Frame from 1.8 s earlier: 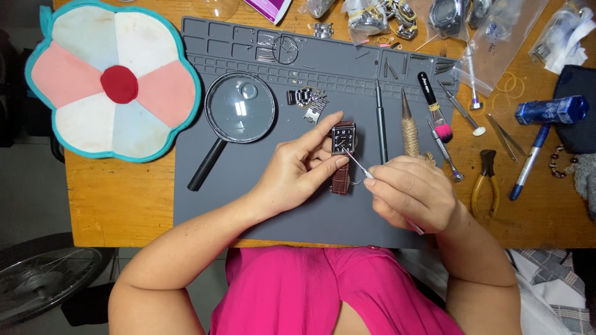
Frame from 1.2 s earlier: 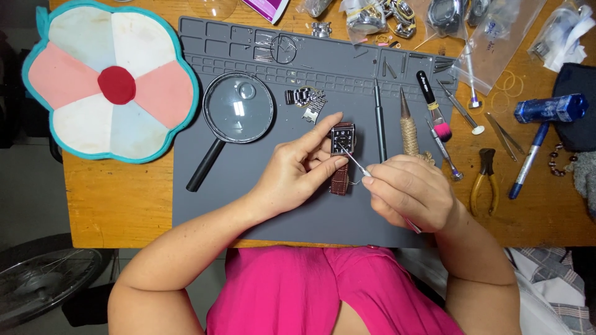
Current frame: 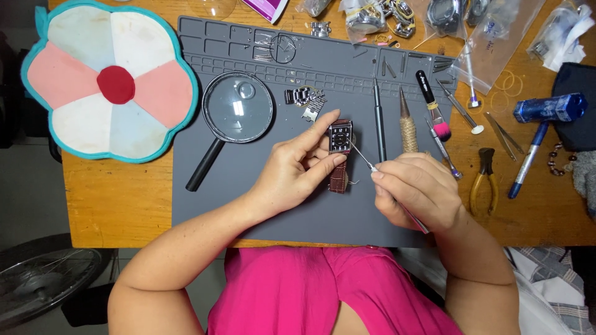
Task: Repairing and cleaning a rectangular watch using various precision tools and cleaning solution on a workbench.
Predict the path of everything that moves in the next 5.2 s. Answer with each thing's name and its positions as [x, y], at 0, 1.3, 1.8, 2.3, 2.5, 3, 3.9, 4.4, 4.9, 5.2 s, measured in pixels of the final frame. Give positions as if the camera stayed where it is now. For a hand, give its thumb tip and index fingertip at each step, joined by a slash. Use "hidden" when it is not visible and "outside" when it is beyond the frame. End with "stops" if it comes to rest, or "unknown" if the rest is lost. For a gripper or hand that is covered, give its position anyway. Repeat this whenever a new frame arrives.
rectangular watch with brown leather strap: [340, 147] [341, 148] [340, 148] [341, 148] [340, 148] [337, 141] [340, 145] [356, 162] [350, 151] [350, 150]
slim silver precision screwdriver: [382, 179] [379, 181] [379, 182] [379, 182] [379, 182] [414, 137] [389, 117] stops
pink-bristled brush with black handle: [431, 104] [431, 104] [431, 104] [431, 104] [431, 104] [431, 104] [434, 97] [469, 146] [416, 157] [428, 144]
left hand: [337, 160]/[334, 115] [338, 160]/[334, 116] [338, 160]/[334, 115] [338, 160]/[334, 116] [338, 161]/[334, 115] [337, 153]/[333, 106] [335, 153]/[335, 108] [349, 173]/[356, 125] [344, 165]/[345, 122] [343, 162]/[342, 118]
right hand: [377, 181]/[374, 176] [376, 185]/[372, 181] [375, 184]/[372, 181] [375, 185]/[372, 181] [374, 186]/[371, 182] [408, 137]/[403, 127] [425, 109]/[441, 85] [470, 148]/[492, 136] [414, 159]/[420, 155] [435, 142]/[438, 135]

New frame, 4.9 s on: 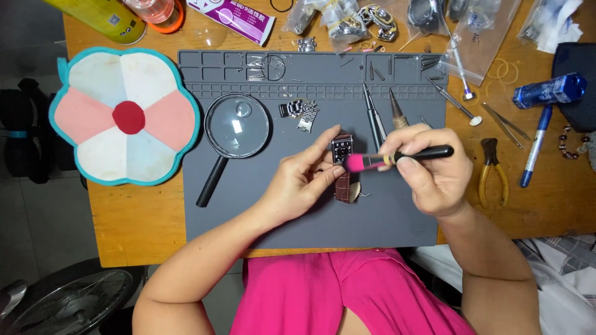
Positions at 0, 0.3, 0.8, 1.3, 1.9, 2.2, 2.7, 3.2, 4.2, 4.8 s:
rectangular watch with brown leather strap: [343, 157] [342, 156] [335, 153] [328, 146] [301, 123] [300, 123] [291, 138] [304, 157] [331, 156] [329, 161]
pink-bristled brush with black handle: [399, 157] [409, 144] [389, 156] [380, 163] [428, 100] stops
left hand: [338, 171]/[334, 130] [337, 168]/[331, 127] [334, 166]/[327, 123] [326, 156]/[319, 114] [299, 129]/[284, 94] [297, 130]/[278, 93] [266, 117]/[276, 109] [291, 141]/[307, 111] [322, 155]/[327, 120] [333, 160]/[339, 132]
right hand: [397, 159]/[402, 155] [414, 141]/[418, 135] [373, 146]/[389, 147] [375, 145]/[377, 145] [364, 138]/[363, 126] [344, 156]/[332, 154] [363, 147]/[356, 144] [375, 145]/[374, 137] [361, 145]/[350, 132] [354, 167]/[329, 149]

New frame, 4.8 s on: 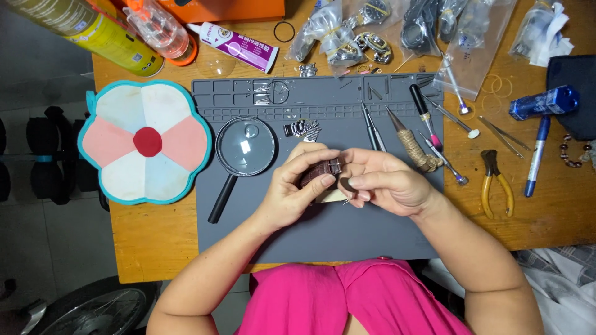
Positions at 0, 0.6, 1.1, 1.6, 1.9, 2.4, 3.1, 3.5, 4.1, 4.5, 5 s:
rectangular watch with brown leather strap: [329, 179] [348, 159] [338, 164] [337, 168] [336, 175] [339, 177] [335, 170] [332, 170] [331, 171] [333, 181] [331, 180]
left hand: [332, 178]/[337, 152] [349, 160]/[351, 132] [348, 167]/[346, 146] [353, 173]/[349, 155] [353, 177]/[351, 160] [350, 177]/[351, 163] [339, 172]/[340, 161] [340, 172]/[338, 161] [337, 173]/[335, 160] [334, 182]/[338, 165] [336, 181]/[336, 162]
right hand: [353, 183]/[330, 167] [363, 160]/[348, 142] [365, 166]/[351, 154] [361, 169]/[355, 147] [362, 184]/[363, 157] [363, 162]/[363, 163] [381, 151]/[383, 159] [382, 154]/[384, 160] [378, 160]/[381, 166] [351, 184]/[354, 183] [372, 168]/[371, 171]

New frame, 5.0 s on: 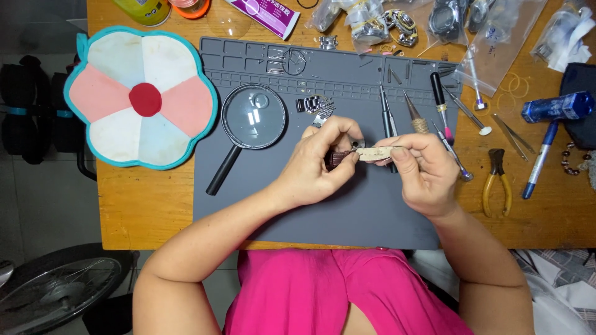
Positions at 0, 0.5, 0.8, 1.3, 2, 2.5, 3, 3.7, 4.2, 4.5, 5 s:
rectangular watch with brown leather strap: [349, 155] [359, 154] [366, 155] [371, 156] [372, 158] [367, 152] [368, 152] [374, 145] [371, 149] stops
left hand: [354, 158]/[359, 136] [368, 161]/[367, 139] [368, 171]/[370, 144] [373, 164]/[378, 144] [373, 167]/[379, 149] [372, 159]/[379, 140] [373, 169]/[381, 139] [372, 158]/[371, 134] [369, 159]/[373, 140] [368, 153]/[371, 134] [363, 151]/[367, 130]
right hand: [396, 146]/[393, 150] [385, 159]/[378, 139] [391, 153]/[385, 143] [387, 151]/[390, 155] [389, 152]/[400, 157] [405, 126]/[386, 134] [382, 154]/[383, 160] [389, 147]/[388, 153] [378, 150]/[377, 157] [392, 141]/[378, 149] [374, 152]/[369, 122]

